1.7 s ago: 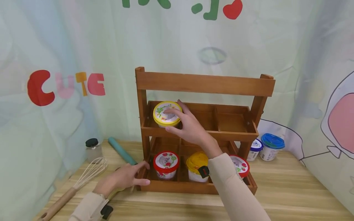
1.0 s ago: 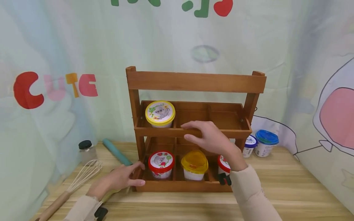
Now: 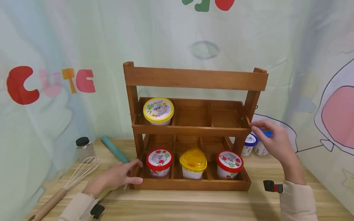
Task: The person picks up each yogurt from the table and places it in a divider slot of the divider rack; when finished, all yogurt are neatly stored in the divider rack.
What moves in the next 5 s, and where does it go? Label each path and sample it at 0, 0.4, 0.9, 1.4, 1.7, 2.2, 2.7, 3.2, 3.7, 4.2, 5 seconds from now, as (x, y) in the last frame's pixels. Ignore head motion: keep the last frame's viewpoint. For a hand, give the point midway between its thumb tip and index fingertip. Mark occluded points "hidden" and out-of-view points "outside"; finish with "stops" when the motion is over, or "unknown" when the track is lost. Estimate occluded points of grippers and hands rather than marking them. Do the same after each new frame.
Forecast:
yogurt cup with triangular blue lid: (263, 144) (263, 144) (263, 144) (263, 144) (265, 140) (265, 140) (265, 142) (264, 145) (269, 128) (269, 119) (227, 106)
right hand: (243, 127) (251, 133) (256, 135) (258, 137) (257, 139) (257, 142) (258, 143) (255, 139) (260, 127) (260, 123) (225, 116)

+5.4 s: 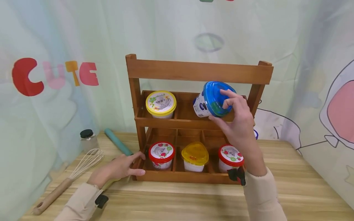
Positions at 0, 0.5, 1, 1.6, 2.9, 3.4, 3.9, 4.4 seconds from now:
yogurt cup with triangular blue lid: (213, 101) (206, 104) (204, 105) (197, 104) stops
right hand: (210, 111) (200, 113) (196, 112) (191, 109) (225, 107) (256, 108) (255, 117) (249, 125)

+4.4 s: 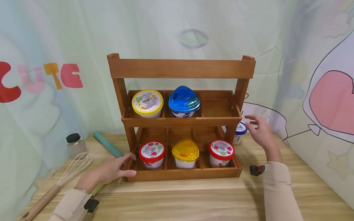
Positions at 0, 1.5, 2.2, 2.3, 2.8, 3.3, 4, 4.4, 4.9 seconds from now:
yogurt cup with round blue-rimmed lid: (240, 133) (239, 132) (240, 135) (240, 136) (244, 141) (250, 133) (251, 108) (230, 94) (220, 96)
right hand: (238, 120) (229, 135) (234, 135) (234, 135) (240, 135) (250, 129) (253, 110) (234, 105) (222, 108)

